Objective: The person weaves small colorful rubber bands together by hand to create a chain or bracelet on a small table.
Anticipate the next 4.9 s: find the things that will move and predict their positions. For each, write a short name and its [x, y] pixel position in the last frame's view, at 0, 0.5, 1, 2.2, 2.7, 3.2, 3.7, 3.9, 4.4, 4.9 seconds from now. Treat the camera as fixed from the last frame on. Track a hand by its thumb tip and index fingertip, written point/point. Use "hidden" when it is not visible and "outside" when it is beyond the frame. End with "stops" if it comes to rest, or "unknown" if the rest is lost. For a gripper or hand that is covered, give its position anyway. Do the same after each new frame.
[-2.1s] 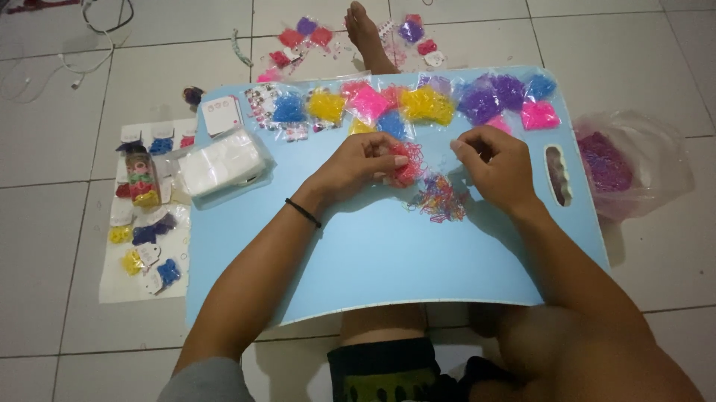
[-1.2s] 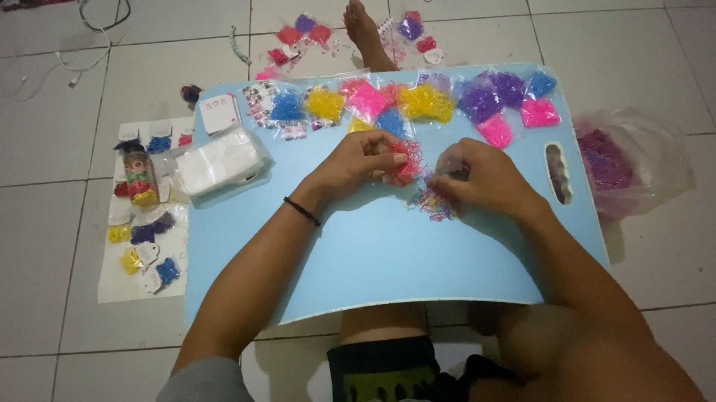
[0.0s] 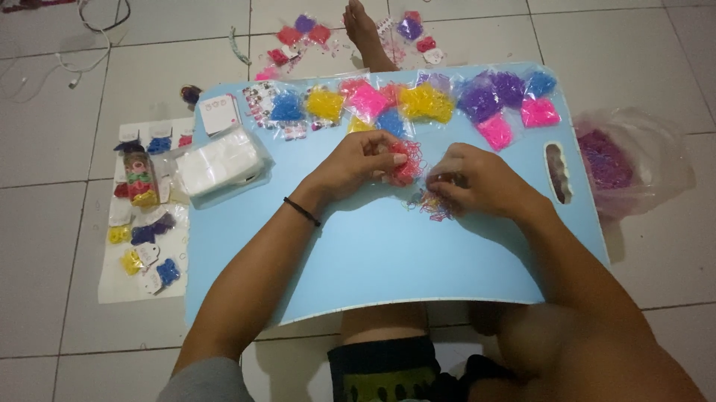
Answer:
right hand: [437, 188]/[430, 178] [438, 190]/[430, 180] [442, 174]/[433, 169] [460, 142]/[458, 133] [468, 137]/[465, 134] [456, 139]/[448, 139] [457, 151]/[433, 160] [444, 164]/[424, 158] [454, 154]/[452, 154] [445, 161]/[444, 163]

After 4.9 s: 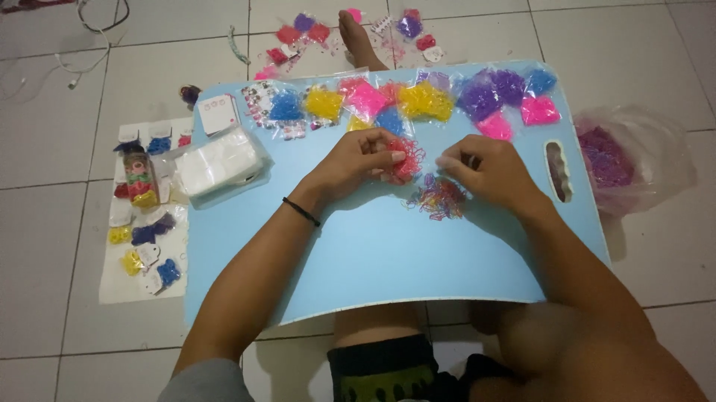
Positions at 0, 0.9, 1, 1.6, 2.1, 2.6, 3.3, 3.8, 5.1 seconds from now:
right hand: [445, 160]/[445, 162] [425, 199]/[423, 187] [427, 196]/[425, 191] [429, 205]/[430, 195] [432, 214]/[435, 208] [430, 195]/[432, 193] [437, 218]/[437, 217] [439, 198]/[444, 199] [463, 151]/[470, 146]

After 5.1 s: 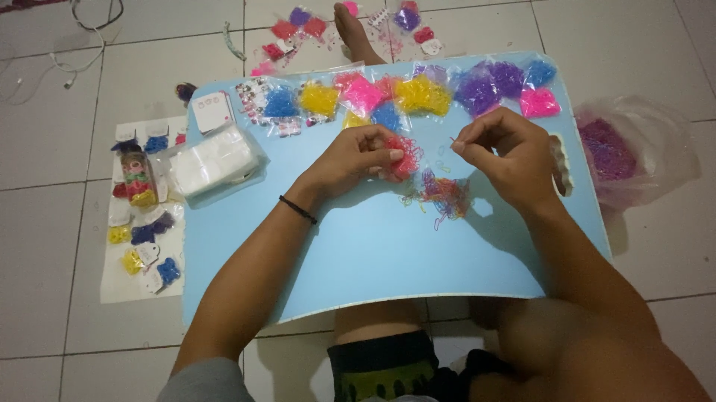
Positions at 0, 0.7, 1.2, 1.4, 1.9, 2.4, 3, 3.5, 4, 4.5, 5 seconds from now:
right hand: [461, 145]/[469, 140] [459, 138]/[459, 134] [440, 156]/[417, 148] [439, 160]/[418, 154] [482, 115]/[479, 120] [449, 220]/[436, 211] [439, 211]/[443, 204] [473, 140]/[467, 147] [483, 127]/[475, 126] [449, 226]/[445, 219] [465, 191]/[464, 186]

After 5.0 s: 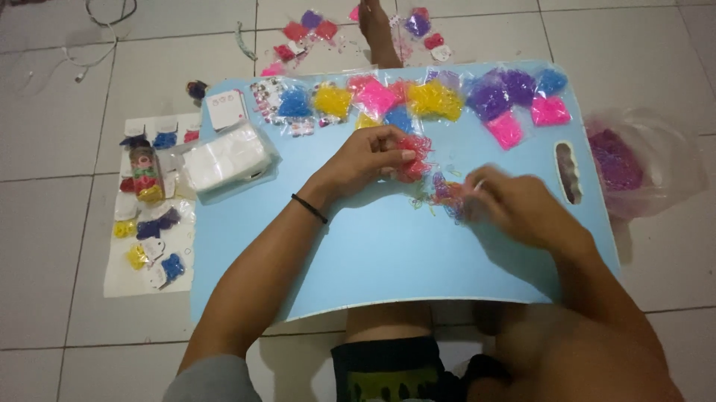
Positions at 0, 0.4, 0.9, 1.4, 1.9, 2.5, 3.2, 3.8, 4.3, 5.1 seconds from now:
right hand: [473, 193]/[472, 188] [493, 151]/[489, 150] [491, 151]/[472, 157] [471, 153]/[440, 147] [457, 170]/[437, 173] [452, 180]/[432, 154] [479, 175]/[476, 168] [468, 188]/[465, 181] [469, 184]/[460, 178] [465, 188]/[470, 186]

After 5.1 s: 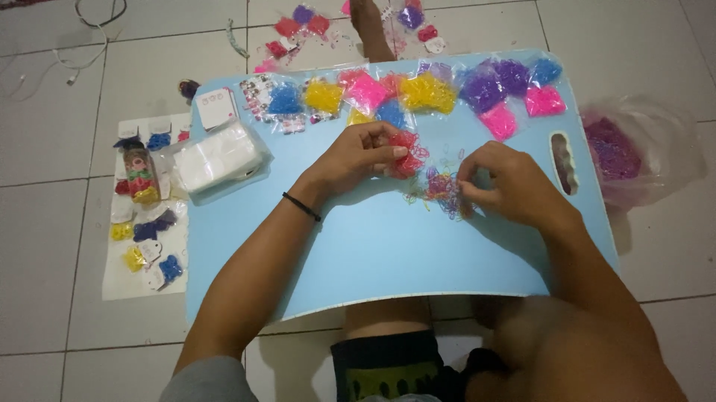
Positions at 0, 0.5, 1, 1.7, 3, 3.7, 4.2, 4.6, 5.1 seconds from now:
right hand: [459, 185]/[464, 182] [460, 182]/[453, 170] [462, 182]/[455, 175] [486, 145]/[486, 136] [439, 191]/[423, 156] [424, 208]/[410, 166] [440, 193]/[432, 162] [481, 144]/[475, 140] [461, 166]/[456, 158]

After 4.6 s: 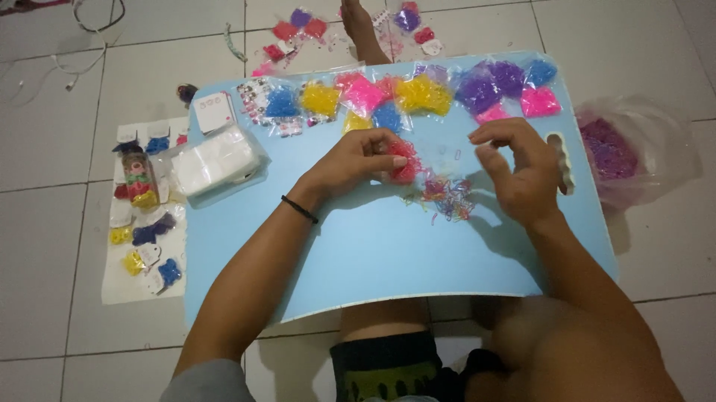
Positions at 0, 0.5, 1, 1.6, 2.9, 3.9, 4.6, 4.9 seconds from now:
right hand: [480, 145]/[474, 142] [460, 168]/[455, 159] [443, 194]/[442, 187] [456, 175]/[456, 175] [460, 155]/[458, 154] [453, 177]/[432, 173] [441, 187]/[423, 156] [485, 140]/[474, 143]

